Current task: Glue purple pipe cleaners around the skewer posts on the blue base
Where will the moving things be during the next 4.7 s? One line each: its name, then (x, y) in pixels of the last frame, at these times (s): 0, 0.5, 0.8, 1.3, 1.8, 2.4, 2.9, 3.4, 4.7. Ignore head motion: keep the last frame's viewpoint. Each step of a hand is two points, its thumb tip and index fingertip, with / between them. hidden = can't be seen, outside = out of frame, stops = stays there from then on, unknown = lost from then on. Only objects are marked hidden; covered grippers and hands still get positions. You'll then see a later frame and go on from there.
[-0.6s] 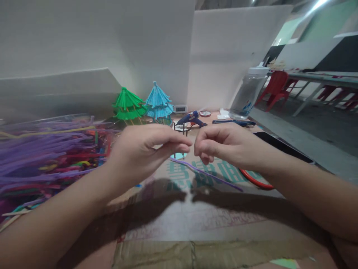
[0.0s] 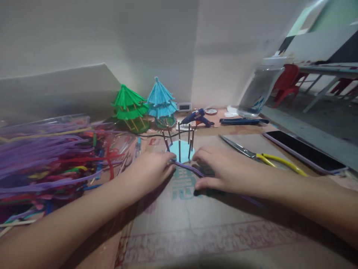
purple pipe cleaner: (195, 170) (190, 162) (188, 161) (188, 161) (188, 160) (188, 161) (187, 160) (187, 161) (185, 163)
left hand: (172, 165)/(173, 165) (175, 164)/(177, 162) (175, 162)/(175, 162) (176, 163)/(175, 163) (177, 162)/(179, 159) (177, 159)/(178, 159) (166, 143)/(169, 137) (168, 144)/(176, 141) (171, 167)/(169, 170)
right hand: (194, 186)/(197, 168) (195, 158)/(196, 156) (191, 158)/(191, 155) (194, 156)/(190, 157) (192, 158)/(193, 157) (191, 159)/(189, 156) (191, 160)/(186, 155) (191, 160)/(186, 155) (190, 164)/(193, 164)

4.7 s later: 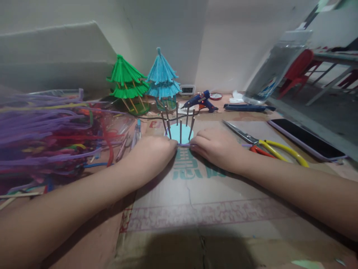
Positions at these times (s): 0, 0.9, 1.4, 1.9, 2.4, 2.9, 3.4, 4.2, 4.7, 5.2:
blue round base with skewer posts: (181, 133) (180, 133) (178, 129) (184, 134) (187, 136) (188, 136) (187, 136) (183, 136) stops
purple pipe cleaner: (187, 146) (187, 145) (200, 142) (205, 155) (209, 162) (209, 158) (199, 154) (193, 148) (190, 154) (191, 153)
left hand: (173, 149)/(170, 152) (172, 147)/(170, 150) (172, 145)/(169, 148) (171, 149)/(173, 149) (180, 149)/(178, 149) (180, 148)/(179, 148) (180, 147)/(184, 147) (181, 146)/(181, 149) (177, 150)/(177, 149) (178, 149)/(176, 151)
right hand: (193, 147)/(195, 148) (191, 142)/(195, 143) (203, 125)/(198, 120) (204, 129)/(198, 121) (208, 136)/(206, 128) (203, 139)/(205, 134) (198, 159)/(206, 149) (200, 145)/(198, 148) (198, 157)/(198, 157) (197, 151)/(199, 153)

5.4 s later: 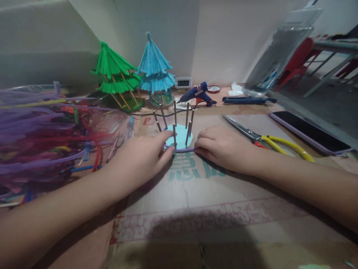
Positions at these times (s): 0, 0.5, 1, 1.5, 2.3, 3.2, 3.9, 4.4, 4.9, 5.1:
purple pipe cleaner: (188, 150) (187, 150) (187, 146) (187, 142) (189, 142) (192, 145) (191, 145) (191, 143) (201, 174) (203, 170)
left hand: (170, 148)/(171, 136) (161, 138)/(171, 120) (171, 153)/(170, 145) (172, 150)/(170, 147) (174, 147)/(175, 142) (177, 146)/(179, 145) (173, 145)/(175, 147) stops
right hand: (195, 149)/(196, 150) (195, 150)/(197, 150) (195, 143)/(195, 145) (194, 136)/(192, 131) (198, 135)/(198, 131) (201, 139)/(201, 141) (201, 143)/(200, 145) (201, 139)/(201, 137) (200, 131)/(198, 130) (200, 131)/(199, 133)

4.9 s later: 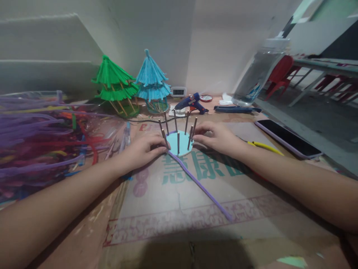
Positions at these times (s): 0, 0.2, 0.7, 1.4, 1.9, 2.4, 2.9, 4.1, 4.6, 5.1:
purple pipe cleaner: (193, 177) (195, 174) (196, 175) (197, 176) (199, 175) (199, 175) (199, 174) (201, 172) stops
dark blue hot glue gun: (190, 102) (190, 102) (190, 102) (190, 102) (190, 101) (191, 99) (216, 80) (212, 158) stops
right hand: (193, 137)/(191, 136) (193, 137)/(192, 138) (197, 137)/(203, 139) (212, 120)/(220, 122) (194, 111)/(197, 104) (190, 111)/(193, 107) (205, 98)/(202, 92) (208, 167)/(216, 159) stops

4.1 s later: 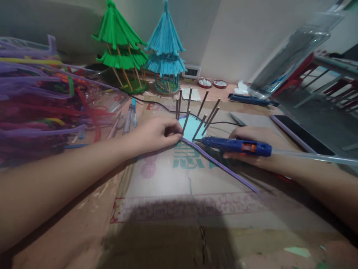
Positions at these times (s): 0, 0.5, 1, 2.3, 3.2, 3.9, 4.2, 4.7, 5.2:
purple pipe cleaner: (214, 160) (213, 160) (214, 160) (214, 161) (207, 156) (199, 143) (199, 141) (197, 140) (194, 140)
dark blue hot glue gun: (238, 146) (237, 147) (236, 147) (208, 83) stops
left hand: (180, 137)/(179, 138) (180, 137)/(179, 139) (180, 137)/(180, 138) (180, 136)/(179, 139) (180, 137)/(179, 138) (181, 136)/(179, 139) (181, 136)/(179, 138) (180, 136)/(179, 139) (181, 141)/(176, 114)
right hand: (222, 156)/(231, 149) (221, 156)/(231, 149) (220, 156)/(231, 150) (203, 91)/(205, 89) (208, 168)/(215, 154) (209, 143)/(213, 148) (209, 138)/(211, 138) (207, 137)/(198, 121) (207, 138)/(199, 123)

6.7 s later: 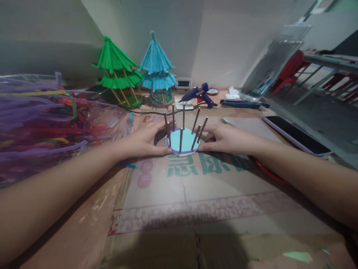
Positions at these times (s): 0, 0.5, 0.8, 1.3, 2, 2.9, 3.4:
purple pipe cleaner: (187, 153) (187, 150) (187, 148) (188, 148) (188, 148) (187, 147) (197, 150)
left hand: (173, 152)/(181, 126) (173, 146)/(175, 125) (172, 142)/(164, 141) (176, 150)/(173, 149) (177, 148)/(177, 148) (161, 129)/(153, 143) (157, 120)/(161, 129)
right hand: (196, 150)/(189, 132) (197, 147)/(193, 133) (197, 145)/(193, 132) (197, 144)/(194, 133) (196, 145)/(193, 134) (198, 144)/(194, 132) (208, 105)/(209, 97)

